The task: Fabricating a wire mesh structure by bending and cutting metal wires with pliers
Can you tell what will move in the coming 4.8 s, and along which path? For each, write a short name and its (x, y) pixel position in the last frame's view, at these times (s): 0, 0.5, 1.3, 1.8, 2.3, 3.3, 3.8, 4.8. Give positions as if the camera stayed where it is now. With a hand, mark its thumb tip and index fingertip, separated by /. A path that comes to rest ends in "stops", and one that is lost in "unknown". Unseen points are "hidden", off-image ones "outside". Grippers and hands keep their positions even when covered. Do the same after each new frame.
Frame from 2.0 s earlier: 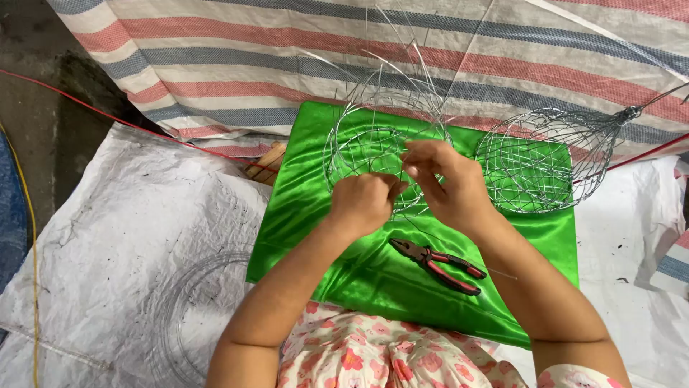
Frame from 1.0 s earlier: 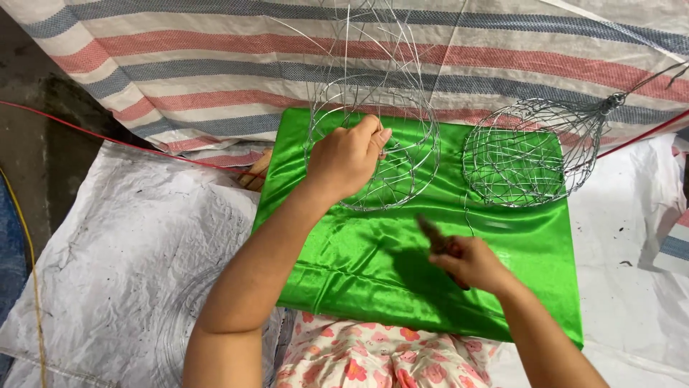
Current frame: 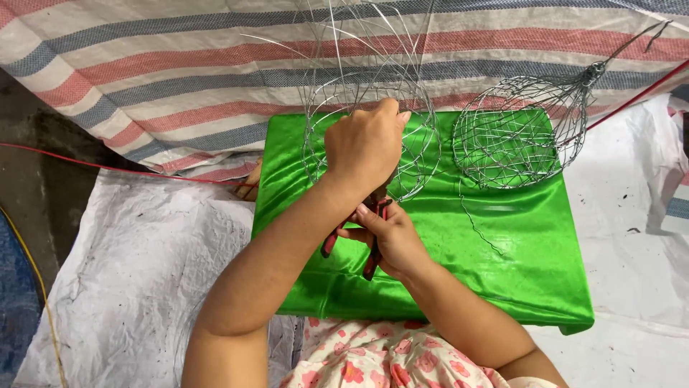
red and black pliers: (368, 219) (366, 216) (374, 212) (370, 213) (376, 212) (384, 213) (387, 218) (398, 214)
left hand: (404, 117)/(388, 126) (399, 118)/(384, 128) (392, 120)/(385, 137) (386, 121)/(383, 138) (386, 122)/(382, 135) (390, 120)/(386, 133) (384, 114)/(375, 131) (400, 120)/(398, 132)
right hand: (359, 207)/(357, 197) (356, 206)/(355, 193) (360, 206)/(367, 185) (361, 216)/(370, 191) (363, 212)/(369, 189) (359, 213)/(369, 202) (371, 217)/(373, 203) (392, 207)/(396, 200)

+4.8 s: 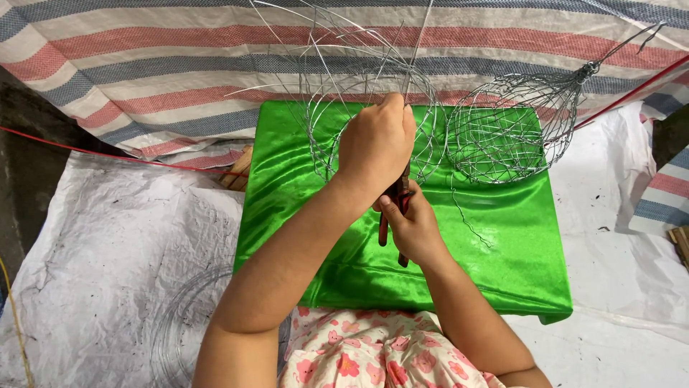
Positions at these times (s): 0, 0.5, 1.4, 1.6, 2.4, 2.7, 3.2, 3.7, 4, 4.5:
red and black pliers: (397, 205) (392, 204) (412, 245) (464, 246) (412, 148) (414, 142) (413, 144) (408, 145) (420, 159) (439, 202)
unfinished wire basket with loose ends: (376, 126) (376, 128) (370, 137) (368, 140) (364, 135) (360, 132) stops
left hand: (405, 108)/(401, 122) (403, 108)/(402, 118) (394, 112)/(380, 128) (385, 116)/(370, 129) (331, 162)/(330, 154) (358, 165)/(357, 159) (360, 160)/(358, 155) (384, 176)/(361, 155) (379, 170)/(370, 159) (370, 164)/(374, 153)
right hand: (388, 199)/(391, 191) (380, 199)/(386, 189) (402, 259)/(390, 238) (456, 263)/(444, 250) (395, 160)/(408, 147) (387, 156)/(399, 145) (390, 156)/(397, 144) (386, 157)/(393, 144) (397, 166)/(411, 154) (425, 225)/(427, 207)

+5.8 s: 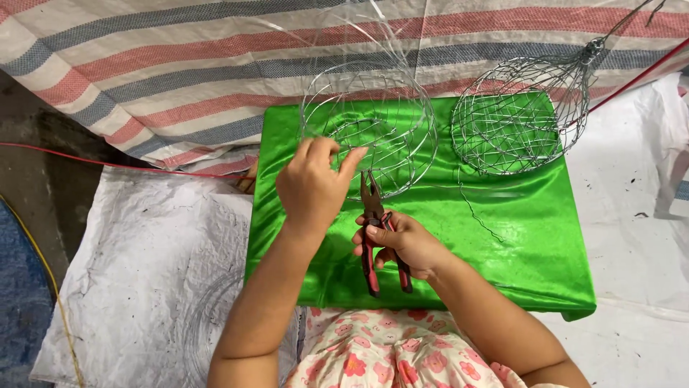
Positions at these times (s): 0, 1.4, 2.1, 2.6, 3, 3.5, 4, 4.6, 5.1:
red and black pliers: (379, 230) (401, 234) (392, 238) (399, 235) (411, 232) (409, 231) (397, 225) (394, 216) (400, 215)
left hand: (364, 154)/(334, 151) (374, 144)/(365, 151) (379, 160)/(374, 143) (373, 161)/(367, 146) (370, 167)/(366, 152) (374, 163)/(372, 147) (394, 142)/(393, 138) stops
right hand: (369, 227)/(361, 222) (390, 235)/(386, 231) (382, 239)/(374, 225) (389, 231)/(386, 227) (401, 237)/(401, 232) (399, 234)/(393, 225) (384, 231)/(383, 208) (379, 218)/(390, 197) (387, 216)/(396, 193)

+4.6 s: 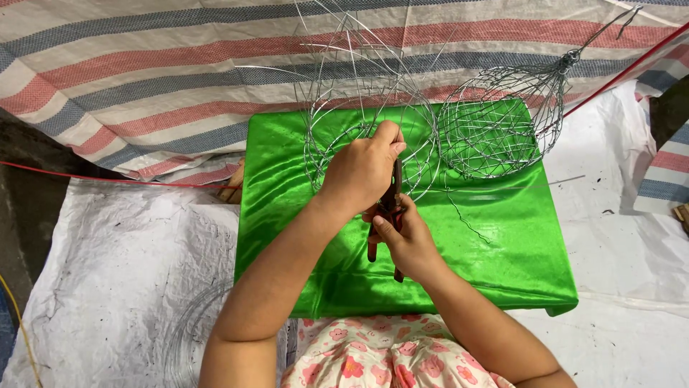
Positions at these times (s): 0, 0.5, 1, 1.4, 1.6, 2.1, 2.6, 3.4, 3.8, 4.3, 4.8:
red and black pliers: (390, 217) (395, 215) (396, 213) (396, 210) (396, 209) (396, 207) (400, 206) (443, 227) (434, 184) (388, 169) (373, 184)
unfinished wire basket with loose ends: (371, 140) (371, 140) (370, 142) (371, 140) (370, 141) (370, 140) (364, 143) (355, 148) (351, 146) (342, 140) (334, 147)
left hand: (398, 145)/(397, 146) (395, 142)/(393, 143) (394, 138)/(393, 141) (391, 140)/(390, 142) (388, 140)/(389, 143) (382, 139)/(384, 142) (384, 138)/(384, 139) (360, 151)/(367, 129) (360, 139)/(372, 119) (338, 129)/(350, 102) (294, 176)/(314, 149)
right hand: (375, 218)/(385, 198) (384, 216)/(391, 194) (376, 218)/(387, 199) (382, 215)/(387, 201) (382, 215)/(386, 199) (381, 215)/(390, 199) (382, 216)/(394, 199) (431, 243)/(434, 222) (421, 202)/(405, 167) (383, 192)/(371, 171) (362, 205)/(367, 198)

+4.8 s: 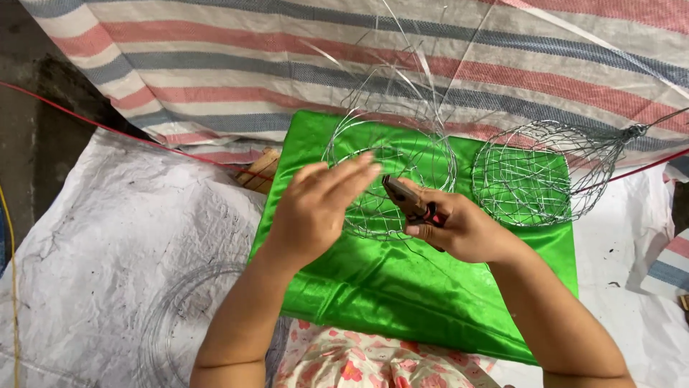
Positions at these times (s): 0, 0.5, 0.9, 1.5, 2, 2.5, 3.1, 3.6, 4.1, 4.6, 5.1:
red and black pliers: (420, 211) (416, 214) (409, 219) (405, 217) (401, 221) (435, 240) (431, 224) (428, 223) (427, 222) (428, 221) (462, 287)
left hand: (344, 186)/(376, 166) (362, 197)/(369, 187) (360, 198)/(362, 189) (364, 211)/(353, 208) (378, 208)/(374, 219) (380, 209)/(376, 216) (393, 207)/(390, 222) (395, 205)/(389, 220) (395, 205)/(388, 221) (393, 205)/(387, 221) (401, 212)/(403, 196)
right hand: (405, 230)/(411, 224) (407, 233)/(409, 227) (404, 241)/(391, 210) (400, 239)/(396, 212) (404, 242)/(391, 204) (433, 259)/(436, 236) (431, 235)/(439, 214) (422, 235)/(438, 220) (426, 232)/(441, 228) (430, 224)/(439, 221) (453, 297)/(451, 288)

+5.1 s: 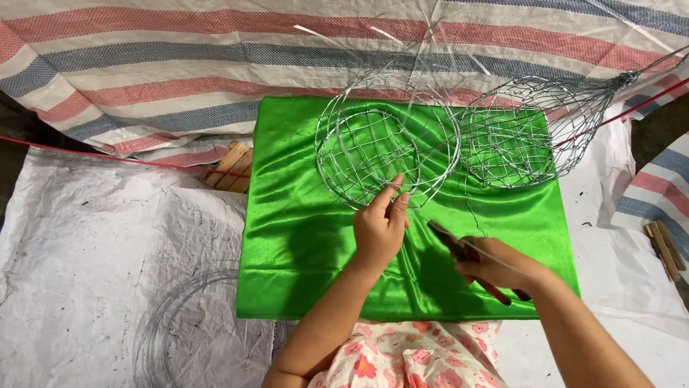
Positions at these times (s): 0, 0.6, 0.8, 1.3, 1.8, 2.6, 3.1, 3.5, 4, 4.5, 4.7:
red and black pliers: (472, 260) (453, 254) stops
left hand: (405, 195)/(404, 178) (392, 193)/(404, 184) (395, 190)/(406, 183) (401, 193)/(412, 199) (394, 195)/(404, 185) (386, 180)/(375, 178) (377, 173)/(371, 180) (381, 159)/(381, 152) (399, 136)/(375, 59) (379, 131)/(391, 106) (386, 132)/(398, 109)
right hand: (461, 270)/(457, 261) (462, 219)/(453, 209) (441, 194)/(436, 152) (403, 157)/(390, 137) (456, 173)/(441, 145) (410, 188)/(408, 176) (396, 170)/(405, 169) (405, 175)/(401, 156) (404, 174)/(405, 130) (405, 172)/(406, 135) (401, 170)/(408, 167)

